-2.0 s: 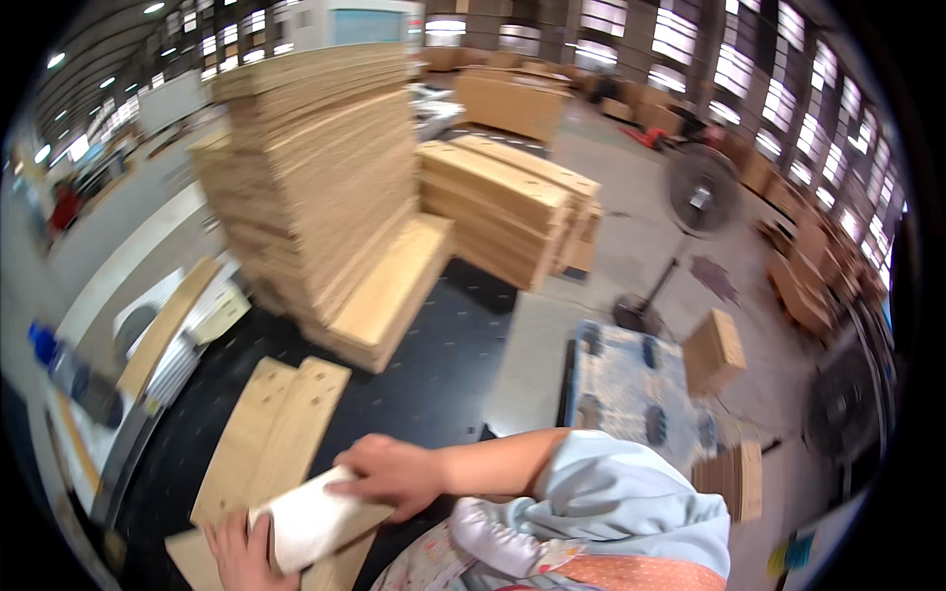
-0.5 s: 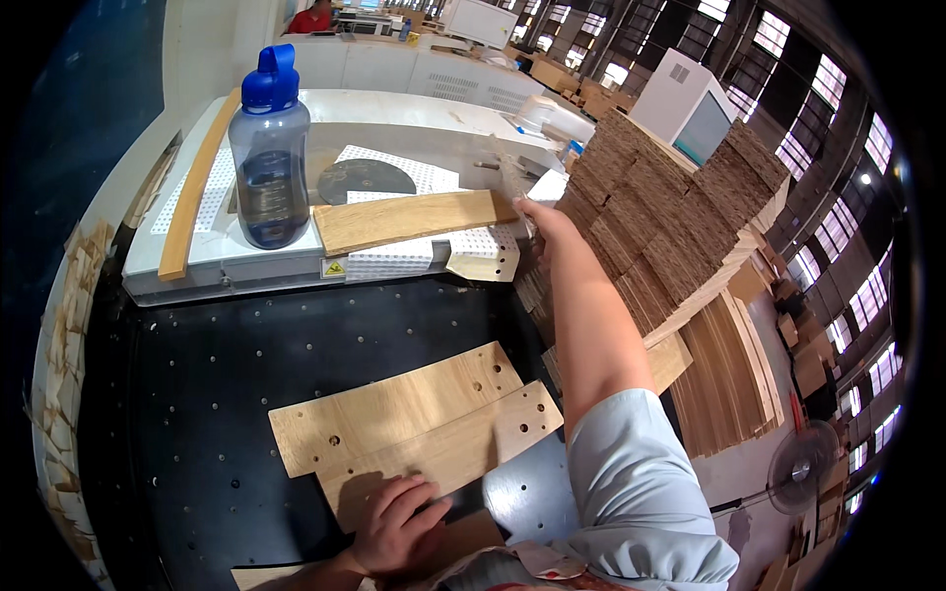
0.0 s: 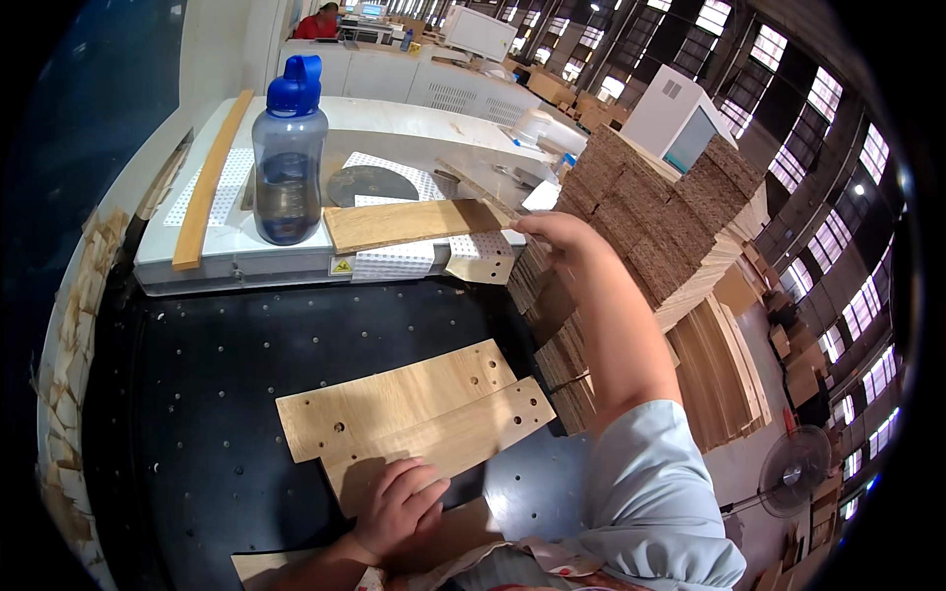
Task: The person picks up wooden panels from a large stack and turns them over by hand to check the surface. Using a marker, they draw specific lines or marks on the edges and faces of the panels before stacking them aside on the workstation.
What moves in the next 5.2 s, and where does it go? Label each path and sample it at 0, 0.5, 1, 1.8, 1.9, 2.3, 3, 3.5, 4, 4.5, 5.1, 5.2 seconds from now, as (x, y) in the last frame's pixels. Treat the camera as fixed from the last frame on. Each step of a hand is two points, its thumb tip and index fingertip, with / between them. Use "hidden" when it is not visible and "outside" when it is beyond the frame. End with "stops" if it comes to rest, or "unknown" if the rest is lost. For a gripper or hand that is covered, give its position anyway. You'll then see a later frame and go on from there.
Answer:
plain light wooden panel: (482, 189) (464, 194) (462, 295) (328, 480) (325, 478) (325, 467) (374, 525) (410, 571) (409, 587) outside stops
small white marker stick: hidden hidden hidden (394, 190) (393, 189) (429, 215) (574, 494) (591, 510) (600, 555) (597, 568) stops
left hand: (438, 503)/(447, 484) (432, 503)/(441, 483) (433, 498)/(422, 457) (395, 499)/(393, 480) (389, 489)/(398, 480) (386, 480)/(381, 464) (429, 573)/(420, 511) outside/(439, 549) outside/(445, 570) outside/(456, 580) stops
right hand: (514, 225)/(522, 231) (485, 228)/(492, 229) (545, 416)/(543, 348) (387, 197)/(396, 190) (384, 197)/(392, 202) (434, 233)/(445, 226) (587, 489)/(575, 480) (601, 507)/(592, 505) (584, 562)/(597, 553) (577, 572)/(593, 563) stops

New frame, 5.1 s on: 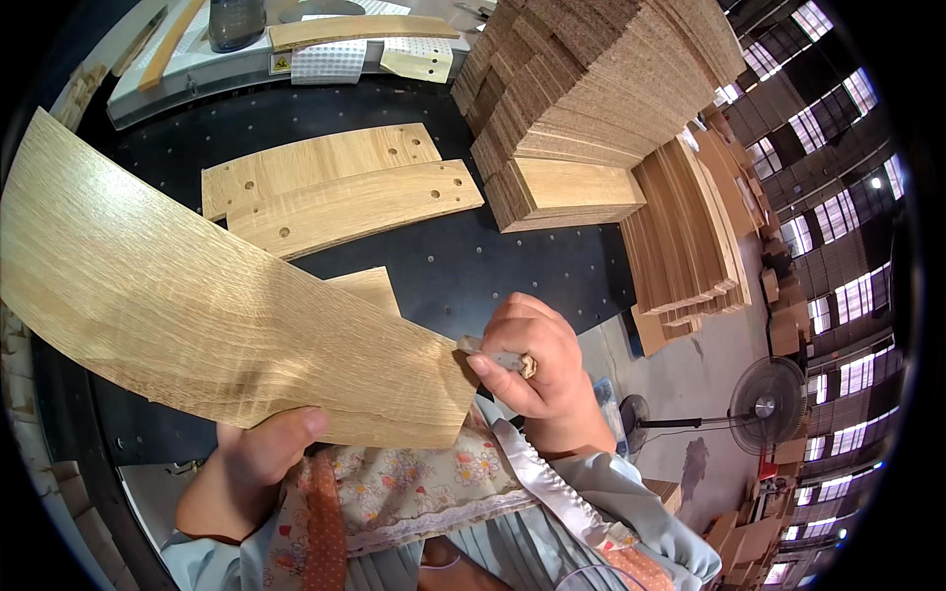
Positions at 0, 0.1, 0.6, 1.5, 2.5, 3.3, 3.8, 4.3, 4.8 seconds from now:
plain light wooden panel: (222, 322) (221, 321) (223, 317) (222, 320) (225, 331) (228, 325) (255, 349) (295, 374) (323, 366)
small white marker stick: (497, 356) (496, 358) (494, 362) (496, 362) (493, 361) (496, 355) (491, 299) (432, 292) (434, 266)
left hand: (311, 418)/(307, 326) (312, 418)/(307, 325) (319, 420)/(317, 332) (319, 421)/(318, 342) (327, 431)/(321, 345) (322, 422)/(314, 349) (269, 414)/(265, 330) (325, 469)/(341, 456) (353, 329)/(353, 309)
right hand: (472, 361)/(490, 347) (471, 361)/(488, 347) (472, 366)/(487, 352) (472, 366)/(488, 356) (469, 364)/(485, 354) (471, 357)/(484, 346) (477, 336)/(485, 295) (419, 315)/(426, 288) (416, 287)/(426, 259)

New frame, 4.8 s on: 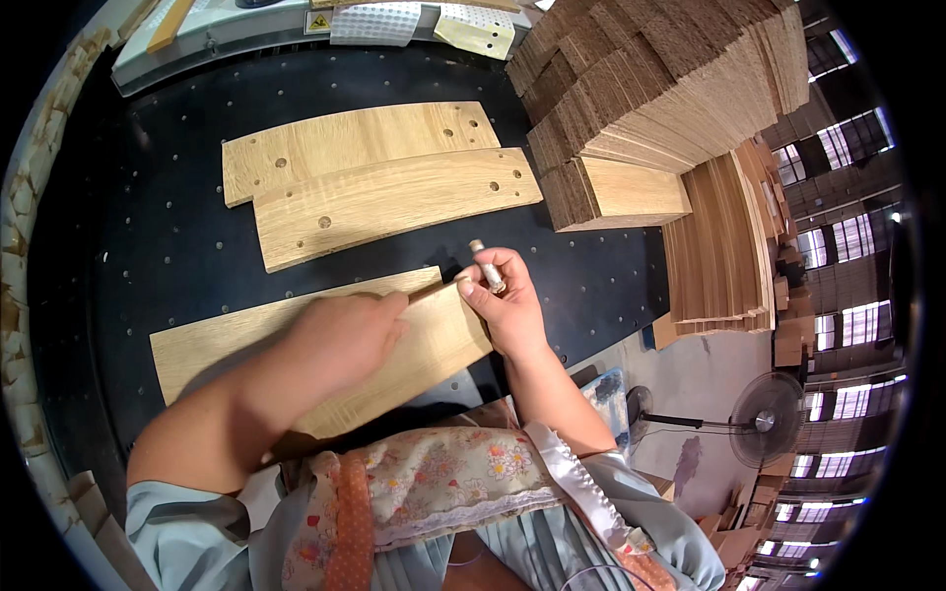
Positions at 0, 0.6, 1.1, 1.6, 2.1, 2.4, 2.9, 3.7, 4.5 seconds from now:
plain light wooden panel: (362, 369) (328, 345) (318, 346) (320, 348) (319, 346) (321, 346) hidden hidden (323, 344)
small white marker stick: (488, 266) (478, 291) (459, 284) (464, 279) (461, 277) (469, 271) (465, 278) stops
left hand: (398, 332)/(397, 308) (407, 371)/(416, 281) stops
right hand: (465, 287)/(479, 257) (458, 298)/(471, 282) (436, 288)/(448, 276) (443, 283)/(455, 274) (439, 279)/(452, 272) (449, 271)/(459, 266) (444, 279)/(454, 269) (442, 284)/(452, 272) (458, 280)/(461, 275)

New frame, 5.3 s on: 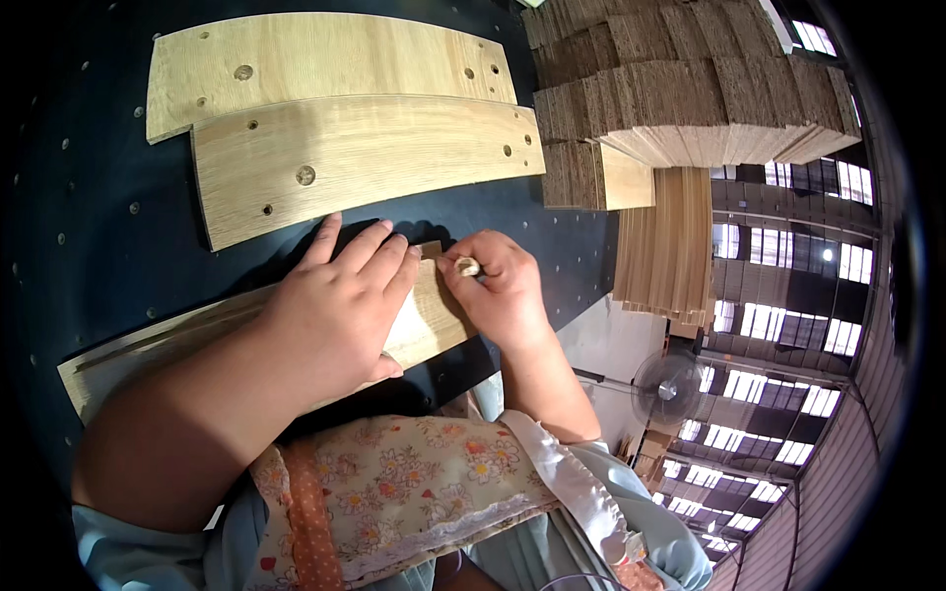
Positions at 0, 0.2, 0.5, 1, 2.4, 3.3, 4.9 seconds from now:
plain light wooden panel: (288, 343) (287, 343) (289, 344) (288, 344) (299, 340) (309, 332) (294, 330)
small white marker stick: (463, 266) (467, 261) (476, 260) (460, 263) (468, 251) (462, 237) (436, 270)
left hand: (391, 370)/(411, 260) (387, 368)/(407, 258) (386, 368)/(408, 260) (389, 367)/(409, 260) (379, 360)/(397, 248) (374, 355)/(393, 245) (350, 341)/(377, 230)
right hand: (450, 261)/(455, 259) (452, 259)/(457, 254) (457, 261)/(464, 257) (441, 258)/(450, 254) (442, 261)/(456, 258) (448, 244)/(459, 241) (420, 298)/(448, 255)

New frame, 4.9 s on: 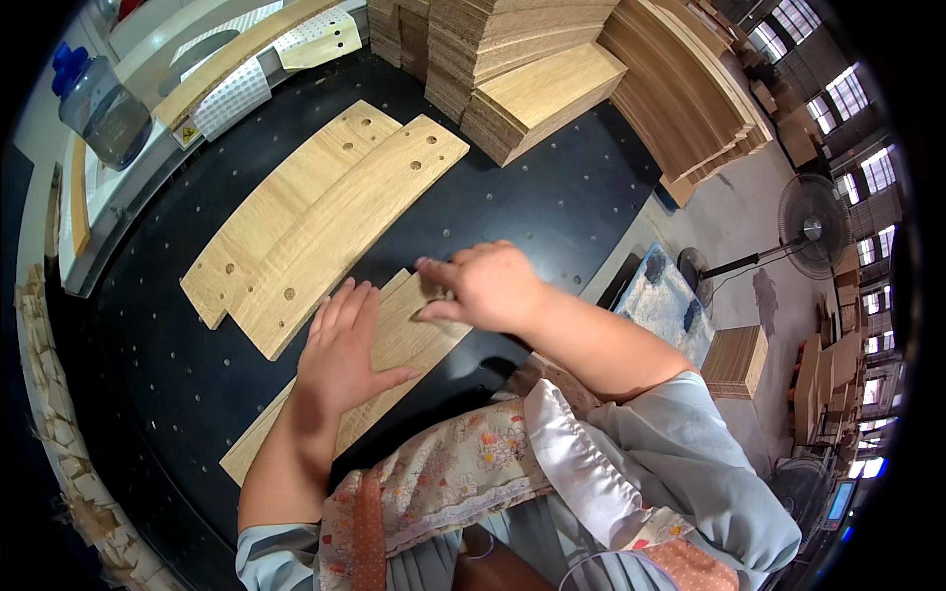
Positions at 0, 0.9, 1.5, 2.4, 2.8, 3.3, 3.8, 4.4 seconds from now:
plain light wooden panel: (355, 381) (357, 382) (352, 384) (348, 393) (348, 393) (350, 405) (353, 403) (351, 396)
small white marker stick: (438, 285) (483, 233) (440, 247) (426, 298) (441, 279) (434, 309) (439, 312) (417, 327)
left hand: (405, 371)/(373, 288) (412, 356)/(380, 284) (416, 356)/(385, 286) (417, 357)/(383, 287) (418, 358)/(385, 289) (425, 354)/(388, 284) (427, 352)/(391, 286) (419, 359)/(391, 290)
right hand: (434, 313)/(444, 267) (465, 254)/(449, 250) (429, 265)/(431, 258) (422, 293)/(421, 289) (437, 271)/(432, 275) (434, 288)/(423, 290) (438, 293)/(425, 294) (421, 314)/(412, 310)

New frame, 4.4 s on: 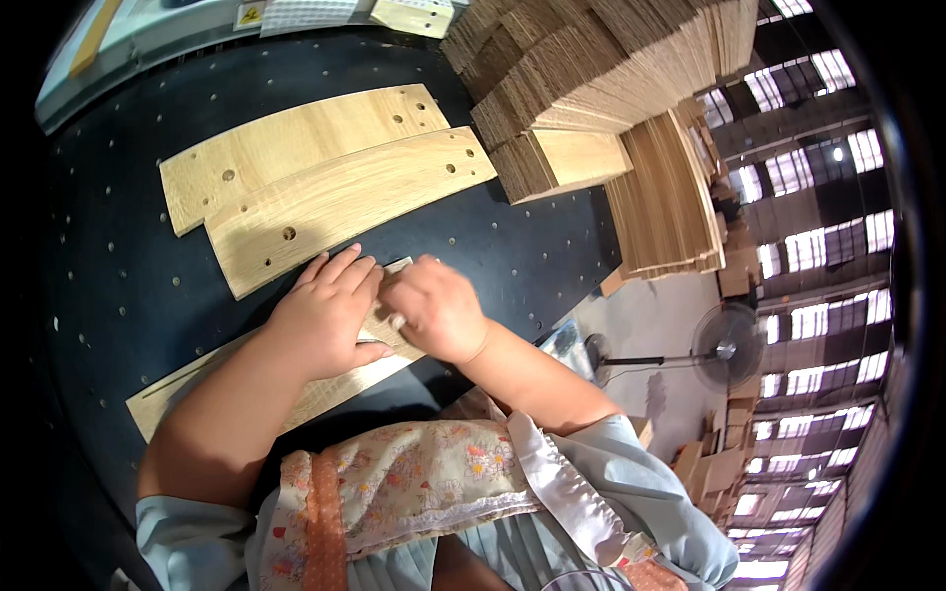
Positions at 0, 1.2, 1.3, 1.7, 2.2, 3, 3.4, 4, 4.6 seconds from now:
plain light wooden panel: (299, 369) (299, 372) (298, 363) (291, 370) (287, 370) (293, 367) (304, 358) (282, 347) (312, 366)
grooved light wooden panel: (269, 337) (269, 337) (269, 337) (269, 337) (269, 337) (269, 337) (269, 337) (270, 340) (298, 346)
small white marker stick: (395, 318) (416, 278) (417, 278) (396, 173) outside hidden hidden hidden hidden
left hand: (382, 351)/(378, 272) (403, 342)/(387, 281) (392, 331)/(380, 282) (379, 335)/(388, 295) (394, 323)/(414, 295) (370, 291)/(364, 294) (331, 396)/(323, 314) (284, 403)/(268, 309) (313, 400)/(314, 337)
right hand: (402, 307)/(398, 300) (411, 280)/(411, 269) (414, 285)/(412, 274) (392, 194)/(375, 166) outside (499, 239)/(499, 221) (483, 298)/(471, 292) (499, 279)/(490, 262) (527, 286)/(522, 246)

